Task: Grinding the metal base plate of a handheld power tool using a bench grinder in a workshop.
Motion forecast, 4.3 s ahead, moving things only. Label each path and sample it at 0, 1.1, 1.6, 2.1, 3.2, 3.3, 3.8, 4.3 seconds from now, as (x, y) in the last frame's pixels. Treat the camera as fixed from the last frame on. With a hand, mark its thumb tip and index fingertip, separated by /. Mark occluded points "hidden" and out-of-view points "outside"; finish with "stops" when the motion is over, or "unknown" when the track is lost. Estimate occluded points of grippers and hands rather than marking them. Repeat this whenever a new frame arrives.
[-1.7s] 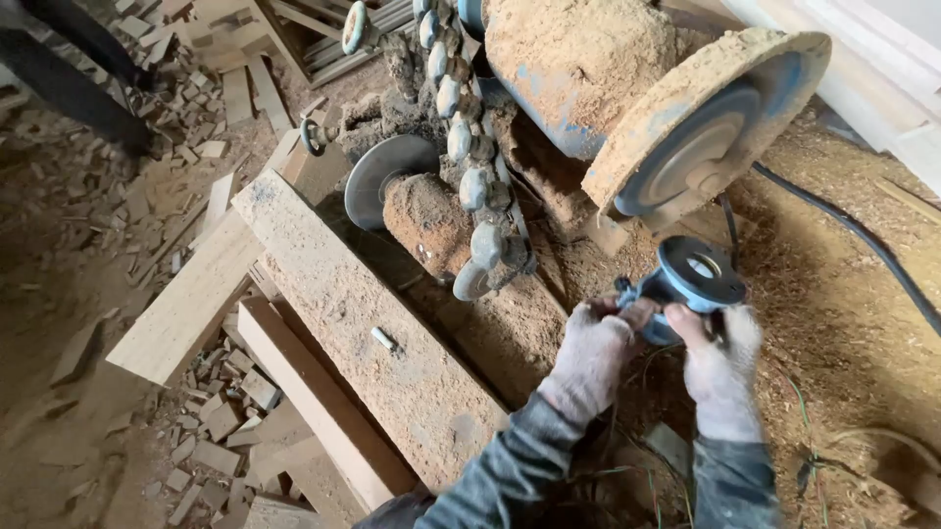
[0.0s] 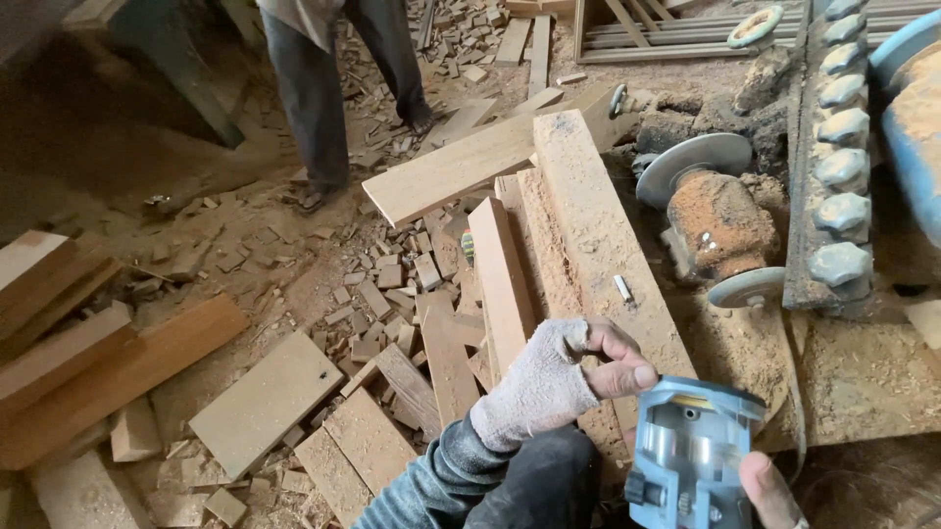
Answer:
blue router base with round black plate: (691, 453) (665, 428) (692, 444) (700, 458) (937, 441) outside outside outside
left hand: (654, 377)/(647, 374) (655, 390)/(661, 341) (648, 377)/(646, 373) (662, 381)/(641, 387) (892, 417)/(834, 377) (911, 411)/(869, 399) (916, 366)/(935, 374) (849, 417)/(844, 401)

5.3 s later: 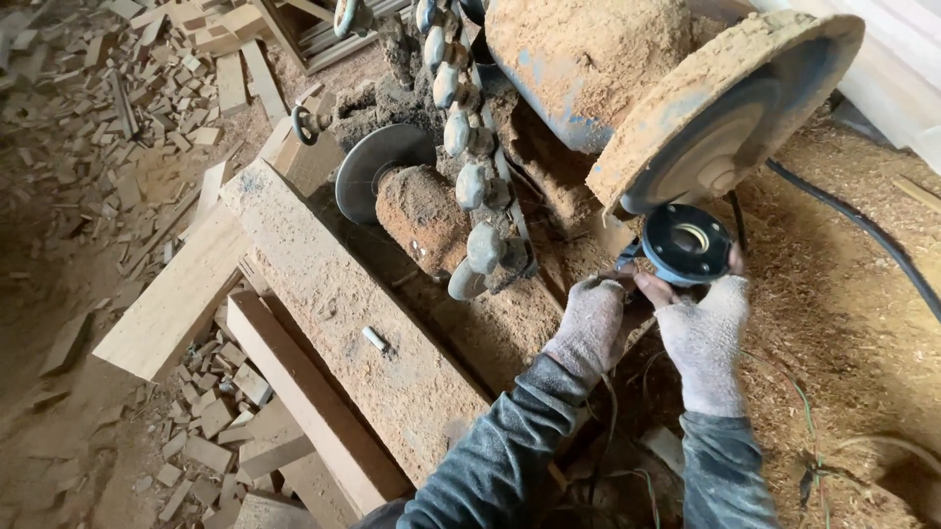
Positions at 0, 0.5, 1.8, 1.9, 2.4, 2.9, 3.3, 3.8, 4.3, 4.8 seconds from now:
blue router base with round black plate: (681, 251) (679, 273) (681, 337) (681, 302) (675, 259) (676, 254) (683, 252) (690, 250) (683, 252) (718, 366)
left hand: (639, 281)/(649, 275) (645, 310)/(653, 313) (646, 339)/(626, 307) (638, 314)/(615, 283) (631, 270)/(637, 269) (636, 261)/(640, 262) (640, 256)/(646, 263) (646, 250)/(649, 265) (639, 263)/(639, 265) (653, 343)/(639, 312)
right hand: (628, 265)/(717, 228) (665, 302)/(688, 264) (686, 348)/(682, 315) (674, 309)/(701, 270) (644, 289)/(707, 228) (658, 279)/(705, 224) (661, 272)/(697, 238) (665, 269)/(716, 229) (665, 280)/(719, 218) (762, 371)/(688, 296)

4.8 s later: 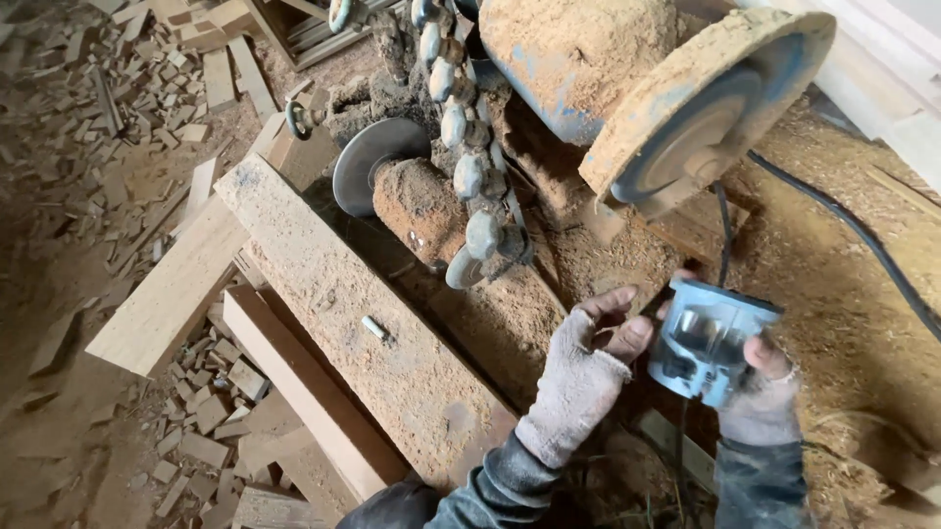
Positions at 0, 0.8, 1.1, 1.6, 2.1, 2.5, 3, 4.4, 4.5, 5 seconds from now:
blue router base with round black plate: (706, 342) (708, 414) (676, 330) (682, 242) (675, 237) (670, 238) (674, 252) (691, 231) (691, 233) (681, 234)
left hand: (645, 322)/(632, 295) (675, 347)/(646, 359) (630, 293)/(622, 285) (627, 255)/(632, 252) (624, 253)/(629, 251) (635, 247)/(620, 245) (644, 255)/(624, 259) (639, 249)/(651, 244) (639, 250)/(649, 246) (638, 252)/(634, 251)
right hand: (746, 344)/(677, 279) (750, 389)/(650, 362) (672, 343)/(709, 297) (640, 247)/(740, 227) (639, 249)/(735, 221) (640, 264)/(719, 211) (648, 287)/(710, 209) (656, 239)/(739, 212) (657, 241)/(740, 211) (655, 256)/(725, 208)

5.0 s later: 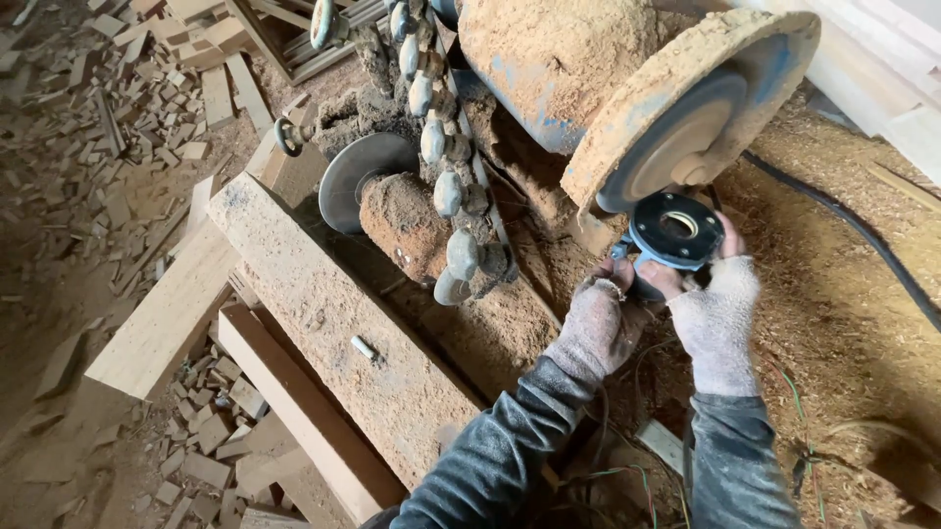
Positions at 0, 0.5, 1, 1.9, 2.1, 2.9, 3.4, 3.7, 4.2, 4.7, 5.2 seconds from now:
blue router base with round black plate: (670, 241) (665, 246) (738, 430) outside outside outside (691, 460) (690, 281) (673, 250) (665, 249) (663, 252)
left hand: (627, 260)/(625, 258) (635, 277)/(637, 270) (636, 442)/(629, 451) (660, 473)/(615, 474) (664, 471)/(624, 453) outside/(687, 503) (638, 378)/(632, 376) (638, 294)/(630, 285) (634, 259)/(630, 260) (637, 262)/(637, 264) (641, 281)/(617, 277)
right hand: (643, 265)/(713, 214) (654, 277)/(691, 206) (789, 438)/(690, 335) (744, 487)/(652, 443) (721, 497)/(664, 414) outside/(641, 476) (730, 463)/(663, 397) (646, 293)/(740, 268) (629, 256)/(727, 236) (633, 267)/(719, 233) (641, 281)/(705, 225)

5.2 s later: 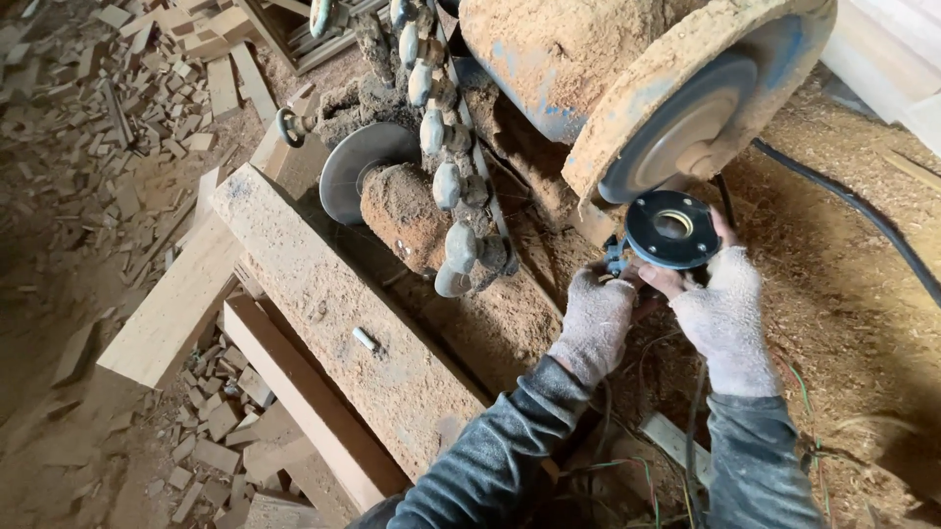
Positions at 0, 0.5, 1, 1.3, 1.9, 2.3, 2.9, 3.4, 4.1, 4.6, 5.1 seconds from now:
blue router base with round black plate: (666, 240) (753, 389) outside outside outside outside outside (710, 295) (679, 231) (682, 230) (669, 233)
left hand: (644, 268)/(620, 265) (689, 411)/(664, 375) outside outside outside outside outside (656, 331)/(645, 317) (616, 296)/(609, 280) (635, 304)/(622, 287) (635, 273)/(639, 272)
right hand: (644, 269)/(710, 211) (826, 393)/(735, 341) outside outside outside outside outside (649, 288)/(729, 295) (625, 228)/(722, 227) (619, 236)/(708, 216) (618, 245)/(700, 209)

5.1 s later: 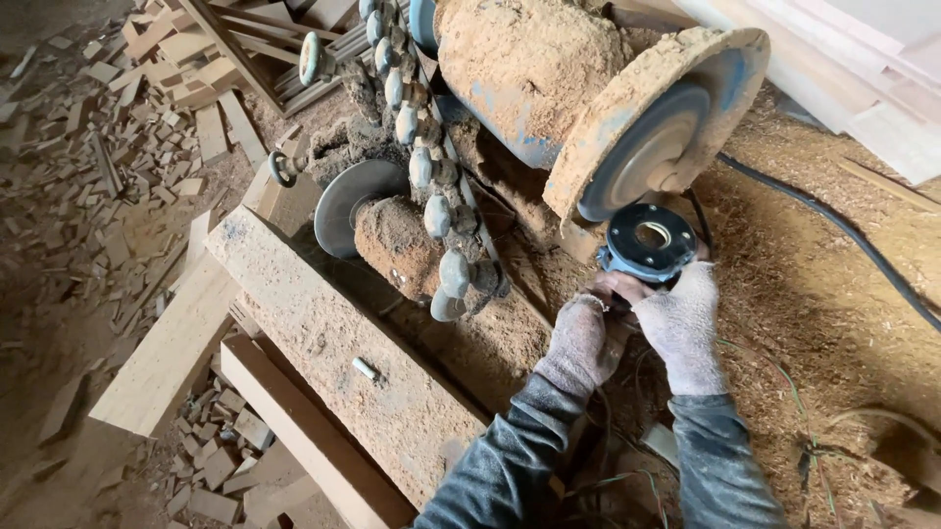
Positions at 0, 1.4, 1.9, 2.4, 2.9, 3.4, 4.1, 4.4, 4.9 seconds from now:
blue router base with round black plate: (647, 248) (709, 511) (661, 297) (654, 249) (654, 249) (642, 256) outside outside outside
left hand: (619, 288)/(623, 287) (668, 428)/(649, 427) (617, 291)/(616, 291) (610, 259)/(610, 272) (611, 265)/(616, 282) (611, 280)/(611, 283) outside outside outside
right hand: (599, 263)/(672, 224) (754, 502)/(687, 391) (612, 307)/(699, 277) (603, 262)/(694, 238) (608, 263)/(691, 225) (614, 285)/(670, 222) outside/(756, 525) outside outside

